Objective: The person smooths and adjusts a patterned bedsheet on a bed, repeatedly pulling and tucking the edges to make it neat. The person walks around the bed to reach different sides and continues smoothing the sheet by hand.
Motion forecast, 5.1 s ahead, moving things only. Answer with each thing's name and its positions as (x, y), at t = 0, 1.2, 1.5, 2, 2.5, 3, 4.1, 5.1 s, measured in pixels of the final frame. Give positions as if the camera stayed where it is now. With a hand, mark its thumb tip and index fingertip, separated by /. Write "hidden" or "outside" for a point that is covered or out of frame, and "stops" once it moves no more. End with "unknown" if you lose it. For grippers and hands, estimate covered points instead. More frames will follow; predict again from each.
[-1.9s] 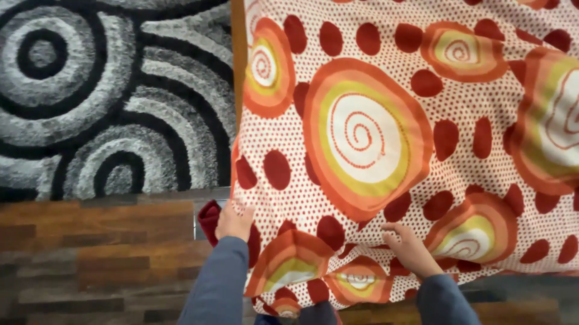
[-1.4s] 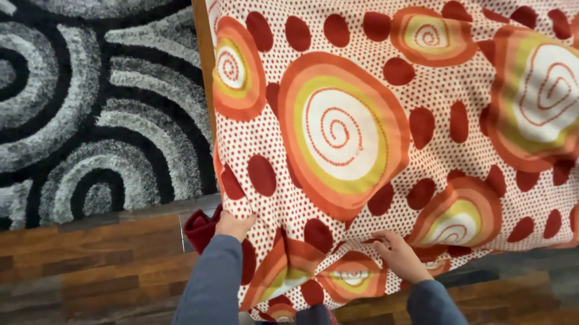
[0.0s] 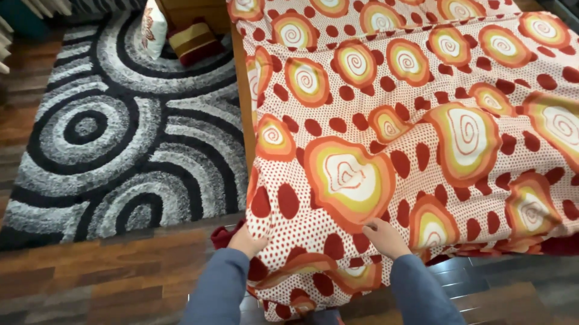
left hand: (267, 238)/(258, 225) (305, 210)/(301, 202) (333, 219)/(330, 208) (434, 230)/(428, 219) outside outside outside outside
right hand: (361, 228)/(362, 226) (422, 235)/(415, 226) (471, 285)/(460, 270) outside outside outside outside outside

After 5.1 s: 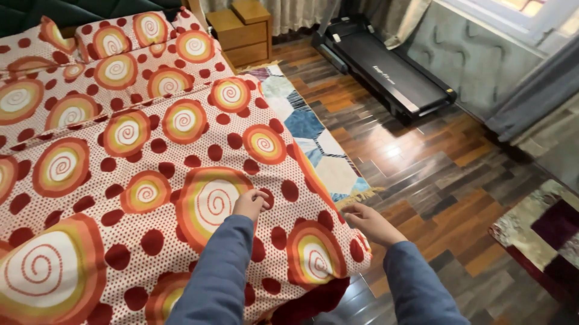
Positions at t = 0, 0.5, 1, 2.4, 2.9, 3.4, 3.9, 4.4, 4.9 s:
orange and red spiral-patterned bed cover: (100, 230) (100, 230) (100, 230) (142, 193) (128, 201) (151, 210) (230, 218) (178, 253) (145, 275)
left hand: (261, 201)/(269, 199) (251, 186)/(257, 185) (280, 177)/(288, 175) (266, 211)/(267, 210) (259, 218)/(261, 216) (270, 225)/(271, 223) (362, 214)/(351, 225) (328, 227)/(326, 225) (315, 282)/(313, 281)
right hand: (344, 218)/(340, 212) (329, 172)/(325, 172) (335, 169)/(332, 171) (295, 165)/(299, 164) (297, 171)/(303, 173) (322, 185)/(322, 185) (397, 195)/(394, 193) (376, 207)/(372, 201) (359, 215)/(362, 207)

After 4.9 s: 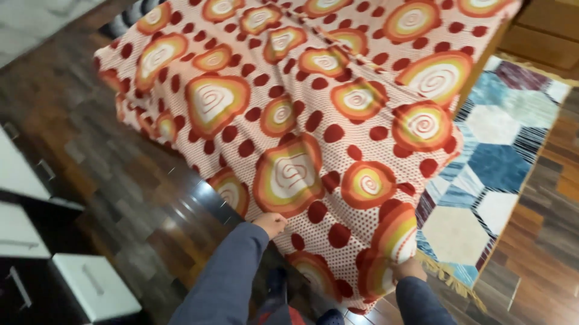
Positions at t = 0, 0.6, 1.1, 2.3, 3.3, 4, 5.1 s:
orange and red spiral-patterned bed cover: (235, 104) (235, 90) stops
left hand: (284, 223)/(287, 225) (236, 225)/(243, 223) (173, 203)/(185, 198) (52, 115)/(61, 111) (14, 62)/(25, 59) (41, 39)/(51, 39) outside/(101, 1)
right hand: (390, 259)/(406, 263) (358, 214)/(372, 202) (293, 190)/(304, 177) (179, 113)/(186, 106) (95, 58)/(102, 54) (110, 47)/(119, 45) (119, 26)/(129, 29)

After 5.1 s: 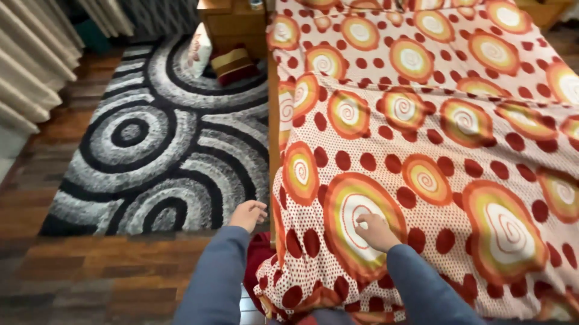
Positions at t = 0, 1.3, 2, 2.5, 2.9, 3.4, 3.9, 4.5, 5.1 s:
orange and red spiral-patterned bed cover: (484, 203) (454, 192) (444, 196) (447, 199) (453, 196) (487, 204) (500, 237) (498, 244) (485, 233)
left hand: (258, 210)/(266, 208) (296, 210)/(276, 209) (283, 202)/(282, 220) (292, 217)/(278, 221) (301, 205)/(294, 205) (318, 209)/(312, 210) (294, 290)/(286, 280) (294, 283)/(287, 269) (285, 263)/(282, 259)
right hand: (356, 228)/(357, 220) (391, 229)/(390, 226) (379, 220)/(391, 215) (378, 226)/(390, 219) (384, 234)/(387, 227) (400, 247)/(398, 240) (383, 257)/(391, 229) (399, 280)/(406, 256) (420, 308)/(423, 290)

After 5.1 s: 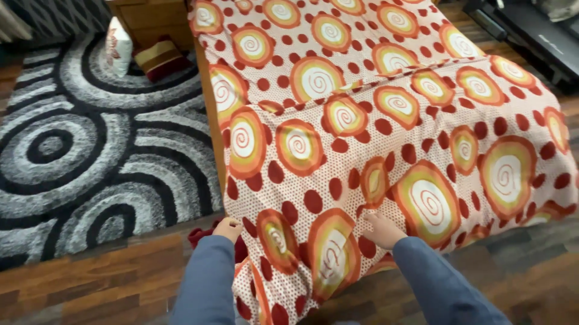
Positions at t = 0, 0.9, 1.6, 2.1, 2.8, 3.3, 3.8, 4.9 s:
left hand: (242, 228)/(239, 226) (381, 223)/(377, 222) (507, 221)/(501, 220) (526, 177)/(523, 178) outside outside outside outside
right hand: (362, 231)/(363, 218) (517, 272)/(512, 259) outside outside outside outside outside outside

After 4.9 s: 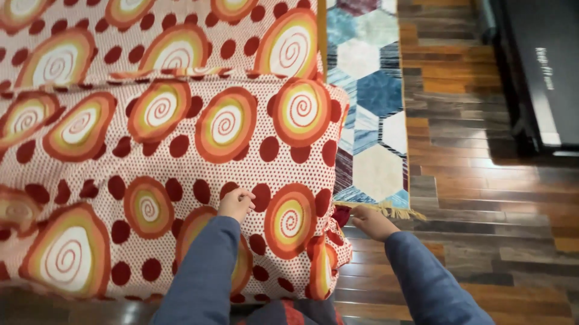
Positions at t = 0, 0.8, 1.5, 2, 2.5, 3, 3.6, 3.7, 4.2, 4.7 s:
orange and red spiral-patterned bed cover: (100, 212) (122, 196) (109, 210) (71, 226) (14, 290) outside (84, 278) stops
left hand: (246, 201)/(254, 199) (232, 207)/(238, 206) (218, 237)/(226, 236) (203, 258)/(213, 254) (191, 297)/(200, 292) (278, 283)/(279, 273) (253, 299)/(254, 290) (242, 302)/(245, 297) (230, 320)/(233, 310) outside
right hand: (350, 221)/(348, 212) (316, 199)/(336, 190) (314, 193)/(328, 193) (306, 202)/(319, 201) (294, 257)/(305, 249) (319, 294)/(315, 281) (382, 271)/(369, 255) (376, 265)/(366, 250) (344, 243)/(338, 220) (302, 234)/(295, 214)

